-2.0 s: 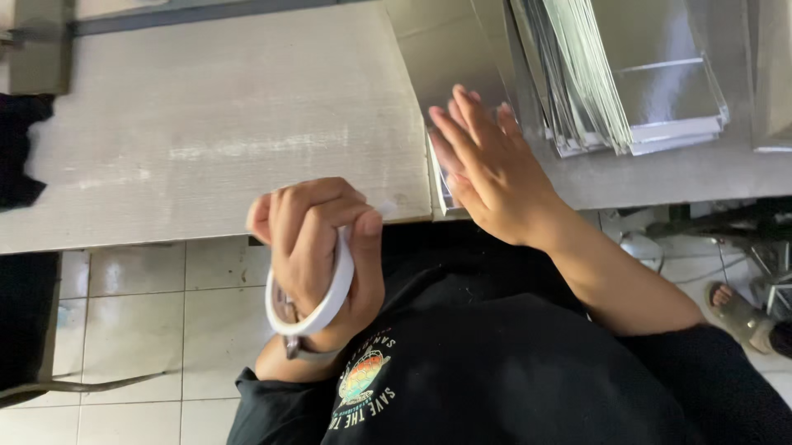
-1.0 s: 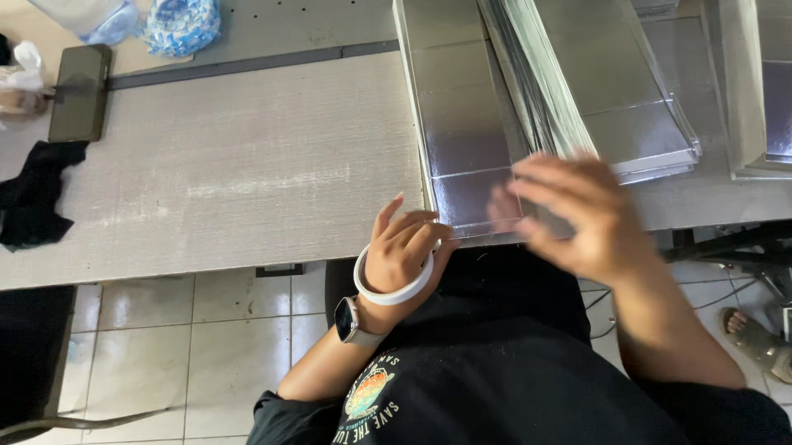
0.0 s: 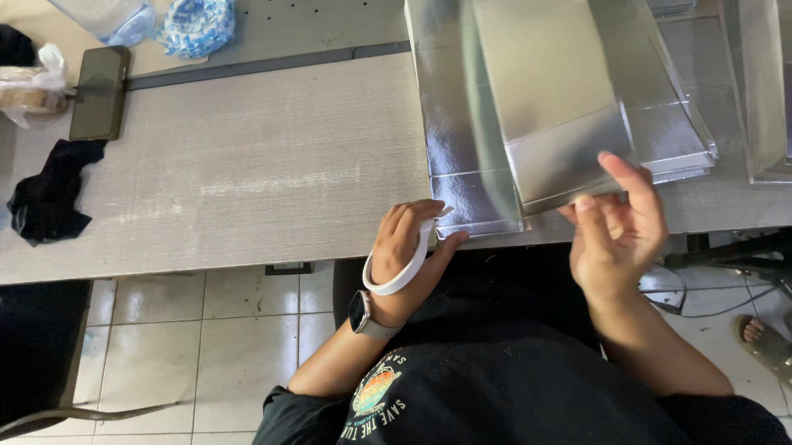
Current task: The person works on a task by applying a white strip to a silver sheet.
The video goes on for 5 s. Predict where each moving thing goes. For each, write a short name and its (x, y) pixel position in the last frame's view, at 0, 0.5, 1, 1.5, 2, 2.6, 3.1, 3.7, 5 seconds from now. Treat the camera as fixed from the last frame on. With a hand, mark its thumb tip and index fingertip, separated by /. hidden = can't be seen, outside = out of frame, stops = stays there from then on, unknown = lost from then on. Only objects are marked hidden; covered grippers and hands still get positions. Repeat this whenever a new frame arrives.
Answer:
white tape roll: (396, 261) (395, 264) (398, 271) (415, 274) (418, 264) (395, 235) (386, 235) stops
silver sheet: (547, 80) (460, 102) (457, 100) (462, 102) (462, 102) (462, 102) (462, 102) (462, 102) (457, 109)
left hand: (464, 232)/(439, 214) (468, 234)/(441, 214) (475, 246)/(450, 231) (501, 267)/(480, 242) (500, 272)/(484, 237) (463, 221)/(448, 204) (449, 207)/(442, 210) (448, 207)/(441, 212) (442, 219)/(434, 207)
right hand: (582, 197)/(613, 161) (502, 209)/(507, 182) (505, 221)/(507, 195) (490, 242)/(500, 235) (498, 245)/(504, 245) (521, 193)/(536, 207) (508, 189)/(525, 199) (506, 189)/(523, 201) (458, 211)/(431, 158)

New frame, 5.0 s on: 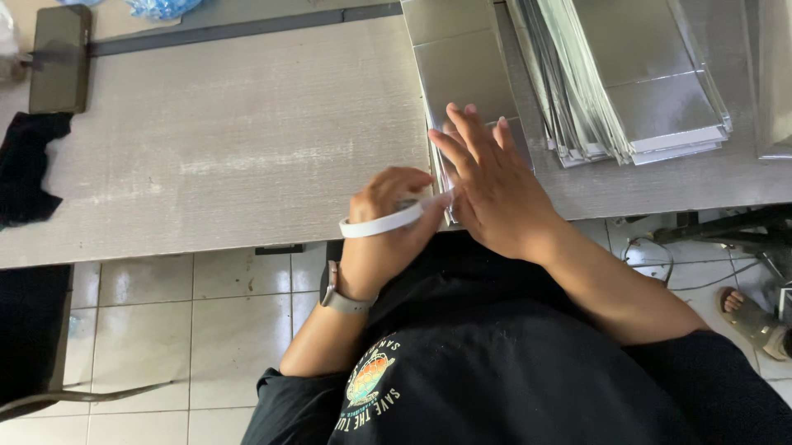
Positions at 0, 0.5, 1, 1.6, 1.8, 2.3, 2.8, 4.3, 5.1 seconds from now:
white tape roll: (381, 216) (324, 305) (355, 272) (372, 255) (380, 255) (383, 238) (393, 235) (393, 240) (395, 250)
silver sheet: (463, 77) (457, 76) (540, 38) (669, 24) stops
silver sheet: hidden hidden (476, 124) (476, 124) (473, 70) (564, 37) (494, 53) (484, 63) (473, 66)
left hand: (443, 199)/(434, 186) (391, 229)/(386, 241) (416, 216)/(412, 224) (429, 207)/(423, 211) (447, 214)/(435, 212) (455, 210)/(425, 184) (469, 220)/(433, 180) (471, 217)/(428, 185) (476, 225)/(437, 195)
right hand: (459, 189)/(431, 132) (467, 184)/(425, 127) (593, 151)/(588, 146) (558, 172)/(565, 140) (472, 225)/(481, 180) (582, 169)/(663, 106) (515, 190)/(529, 140) (476, 203)/(470, 176) (534, 183)/(530, 149)

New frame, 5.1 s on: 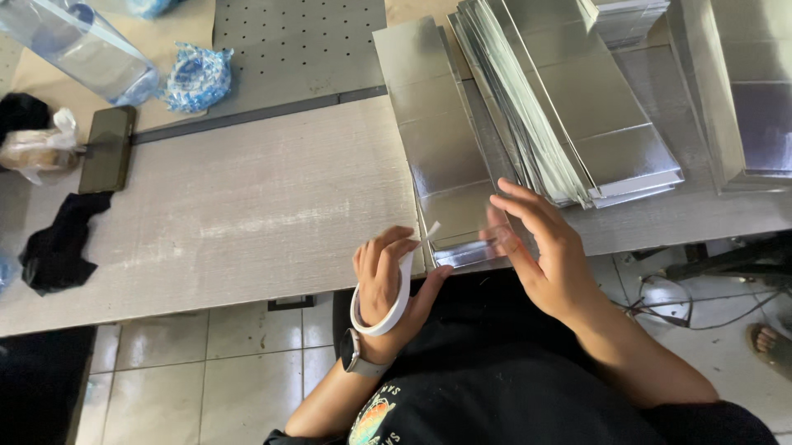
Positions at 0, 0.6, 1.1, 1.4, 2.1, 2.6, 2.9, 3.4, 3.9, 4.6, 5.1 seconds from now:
white tape roll: (381, 297) (388, 295) (396, 272) (390, 268) (386, 269) (386, 271) (387, 271) (387, 277) (366, 268) (328, 326) (359, 312)
left hand: (453, 270)/(416, 246) (448, 259)/(431, 244) (469, 273)/(458, 230) (460, 255)/(430, 209) (440, 241)/(434, 245) (441, 244)/(435, 245) (440, 244)/(435, 246) (442, 245)/(434, 251) (424, 247)/(410, 248) (383, 277)/(378, 280) (418, 272)/(410, 282)
right hand: (500, 230)/(492, 201) (479, 240)/(482, 230) (490, 248)/(496, 242) (495, 227)/(507, 229) (486, 224)/(503, 231) (486, 225)/(502, 232) (486, 223)/(502, 230) (485, 231)/(494, 189) (433, 240)/(420, 190) (423, 265)/(427, 191) (499, 231)/(499, 241)

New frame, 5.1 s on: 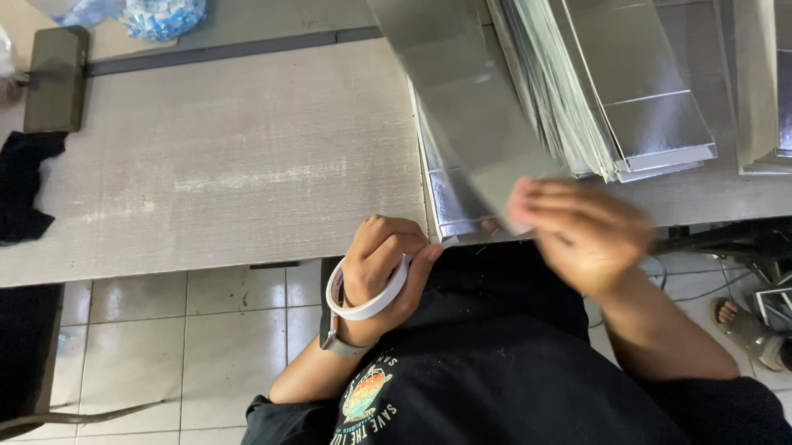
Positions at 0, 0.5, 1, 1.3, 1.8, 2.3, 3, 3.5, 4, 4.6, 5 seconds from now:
white tape roll: (366, 286) (393, 271) (385, 264) (387, 263) (380, 264) (385, 253) (391, 231) (388, 235) (390, 249) (417, 266) (429, 244)
silver sheet: (468, 93) (635, 53) (695, 62) stops
silver sheet: (453, 204) (453, 204) (453, 204) (462, 92) (462, 101) (554, 62) (472, 79) (456, 88) stops
left hand: (434, 243)/(425, 254) (465, 245)/(454, 231) (455, 230)/(437, 213) (458, 230)/(437, 217) (448, 227)/(433, 214) (459, 224)/(433, 194) (457, 204)/(432, 174) (453, 203)/(432, 181) (454, 214)/(444, 199) (510, 245)/(494, 226) (520, 244)/(505, 209)
right hand: (524, 202)/(525, 212) (635, 148)/(631, 164) (538, 213)/(545, 181) (517, 210)/(522, 184) (482, 240)/(484, 221) (575, 204)/(619, 175) (509, 222)/(550, 165) (515, 303)/(569, 309) (560, 418)/(570, 442) (524, 218)/(532, 212) (522, 209)/(538, 211)

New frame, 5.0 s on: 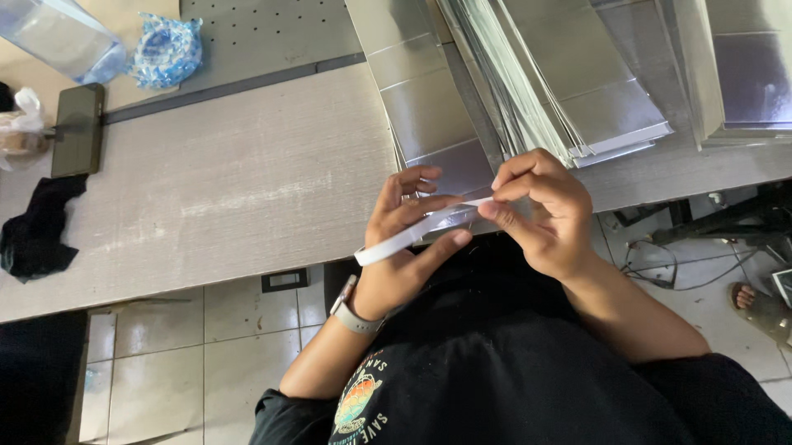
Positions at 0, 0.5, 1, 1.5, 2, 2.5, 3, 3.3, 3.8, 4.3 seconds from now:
white tape roll: (391, 240) (377, 236) (367, 238) (368, 239) (368, 237) (369, 239) (369, 240) (368, 239) (355, 241) (342, 282)
silver sheet: (423, 99) (423, 99) (423, 99) (423, 99) (423, 99) (423, 99) (423, 99) (423, 99) (415, 104) (407, 99)
left hand: (470, 232)/(456, 203) (437, 208)/(426, 205) (422, 206)/(418, 210) (423, 207)/(418, 211) (420, 207)/(417, 211) (420, 210)/(418, 213) (421, 211)/(417, 214) (421, 209)/(416, 215) (406, 211)/(398, 216) (383, 228)/(379, 245)
right hand: (475, 203)/(491, 203) (480, 178)/(496, 188) (471, 187)/(491, 196) (469, 187)/(489, 196) (468, 188)/(489, 198) (466, 188)/(489, 198) (477, 181)/(509, 174) (454, 187)/(460, 151) (424, 206)/(392, 156) (422, 209)/(391, 157)

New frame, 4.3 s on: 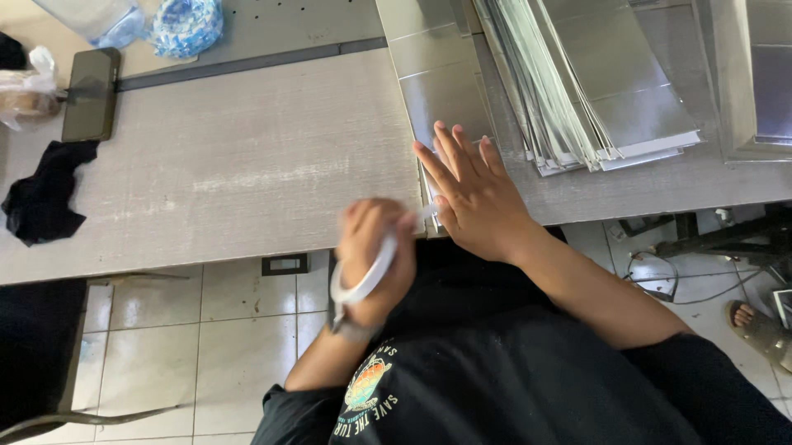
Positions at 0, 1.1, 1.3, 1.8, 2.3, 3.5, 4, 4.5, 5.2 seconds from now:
white tape roll: (363, 268) (396, 249) (383, 246) (372, 245) (382, 240) (387, 235) (390, 243) (387, 209) (394, 224)
silver sheet: (439, 89) (605, 47) stops
silver sheet: hidden (453, 99) (449, 100) (452, 89) (539, 48) (451, 87) stops
left hand: (409, 217)/(402, 234) (458, 225)/(447, 211) (446, 218)/(432, 211) (431, 209)/(411, 199) (444, 210)/(421, 187) (440, 208)/(422, 181) (457, 212)/(439, 195) (455, 197)/(434, 165) (450, 194)/(444, 198)
right hand: (443, 202)/(417, 147) (512, 195)/(508, 170) (464, 233)/(467, 190) (495, 203)/(491, 174) (540, 184)/(588, 137) (463, 202)/(447, 184) (476, 183)/(468, 165) (513, 170)/(517, 179) (502, 171)/(515, 186)

